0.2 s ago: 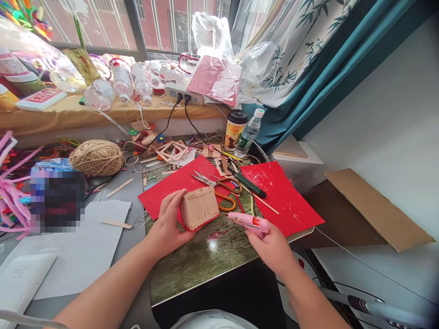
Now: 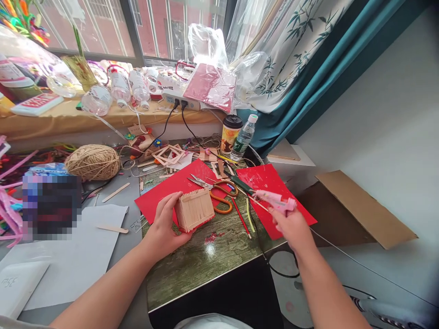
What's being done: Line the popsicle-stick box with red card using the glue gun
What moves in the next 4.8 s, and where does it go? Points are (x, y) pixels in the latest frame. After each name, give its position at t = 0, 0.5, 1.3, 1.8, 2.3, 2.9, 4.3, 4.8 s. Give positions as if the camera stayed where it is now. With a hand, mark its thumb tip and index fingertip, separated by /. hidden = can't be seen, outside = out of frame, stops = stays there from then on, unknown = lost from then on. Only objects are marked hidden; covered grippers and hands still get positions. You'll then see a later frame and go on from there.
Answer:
popsicle-stick box: (195, 209) (190, 206) (186, 198) (185, 202) (183, 203) (182, 202) (173, 194) (157, 189)
left hand: (188, 226)/(182, 193) (185, 224)/(176, 191) (169, 217)/(165, 182) (171, 206)/(173, 191) (172, 206)/(172, 193) (173, 205)/(174, 193) (172, 200)/(160, 188) (136, 185)/(147, 182)
right hand: (267, 209)/(265, 204) (281, 199)/(281, 198) (199, 200)/(199, 184) (195, 212)/(196, 192) (195, 213)/(197, 191) (196, 207)/(190, 197) (195, 211)/(197, 192) (191, 218)/(187, 216)

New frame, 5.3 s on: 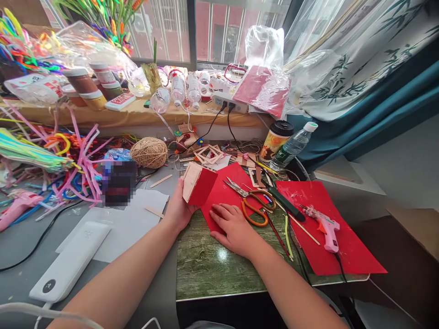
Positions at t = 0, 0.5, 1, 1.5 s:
popsicle-stick box: (198, 186) (197, 185) (219, 204) (219, 203)
left hand: (184, 179)/(196, 177) (184, 178)/(198, 179) (206, 195)/(205, 192) (207, 194)/(205, 193)
right hand: (211, 233)/(208, 213) (213, 232)/(207, 217) (225, 225)/(241, 195) (232, 218)/(236, 196)

